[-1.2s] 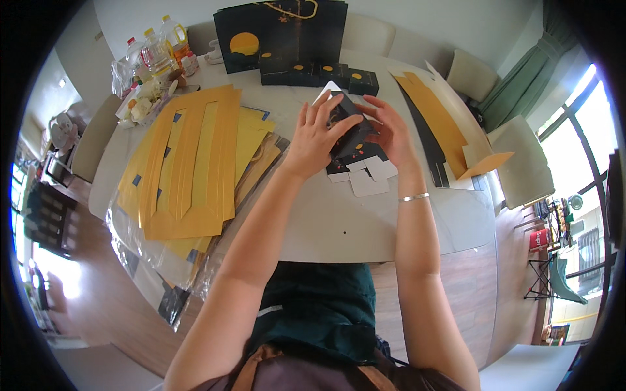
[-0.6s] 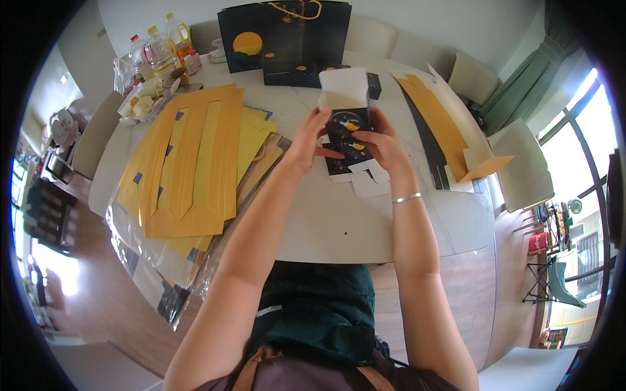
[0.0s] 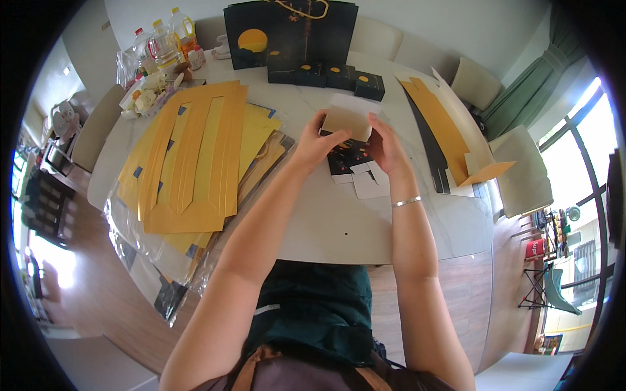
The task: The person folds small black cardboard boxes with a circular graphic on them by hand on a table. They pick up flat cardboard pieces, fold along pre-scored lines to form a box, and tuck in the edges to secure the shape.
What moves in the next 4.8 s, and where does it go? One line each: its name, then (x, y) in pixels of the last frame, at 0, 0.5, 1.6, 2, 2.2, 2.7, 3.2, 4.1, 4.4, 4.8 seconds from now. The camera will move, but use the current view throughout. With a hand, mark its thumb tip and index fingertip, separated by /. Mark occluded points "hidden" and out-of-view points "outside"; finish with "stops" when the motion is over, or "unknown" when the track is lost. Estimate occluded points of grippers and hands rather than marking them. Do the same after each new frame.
small black cardboard box with circular graphic: (347, 129) (349, 131) (345, 138) (341, 137) (344, 138) (343, 142) (344, 148) (353, 162) (349, 161) (349, 126)
left hand: (351, 129)/(340, 115) (332, 109)/(337, 111) (333, 106)/(342, 115) (324, 102)/(333, 115) (329, 104)/(337, 119) (333, 110)/(339, 121) (338, 130)/(344, 122) (339, 126)/(346, 117) (339, 127)/(346, 125) (345, 121)/(323, 95)
right hand: (371, 114)/(359, 115) (371, 113)/(360, 113) (370, 113)/(354, 112) (364, 114)/(350, 111) (367, 112)/(353, 112) (357, 120)/(352, 117) (353, 127)/(348, 122) (367, 126)/(356, 118) (366, 130)/(357, 127) (382, 112)/(380, 104)

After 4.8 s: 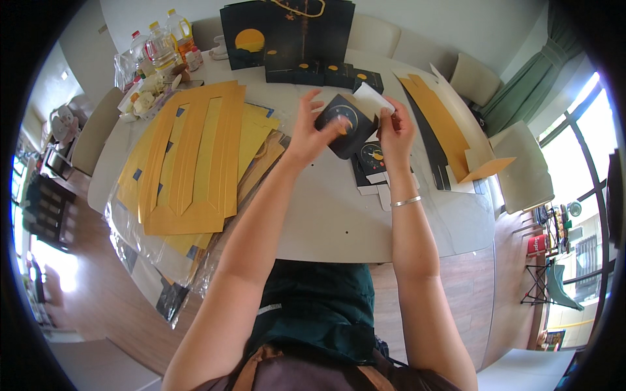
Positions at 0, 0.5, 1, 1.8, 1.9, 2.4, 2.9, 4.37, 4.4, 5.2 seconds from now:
small black cardboard box with circular graphic: (347, 124) (349, 126) (347, 126) (336, 123) (338, 123) (338, 125) (340, 123) (351, 111) (352, 111) (335, 124)
left hand: (343, 119)/(320, 93) (357, 147)/(338, 110) (349, 149)/(337, 114) (350, 142)/(324, 105) (349, 142)/(325, 104) (346, 139)/(327, 103) (335, 128)/(334, 97) (326, 109)/(339, 108) (330, 111)/(339, 109) (313, 102)/(323, 102)
right hand: (380, 110)/(378, 102) (356, 118)/(359, 110) (373, 109)/(357, 104) (346, 118)/(343, 104) (348, 117)/(345, 104) (347, 118)/(344, 106) (338, 125)/(344, 101) (339, 133)/(368, 95) (339, 130)/(370, 94) (341, 150)/(355, 103)

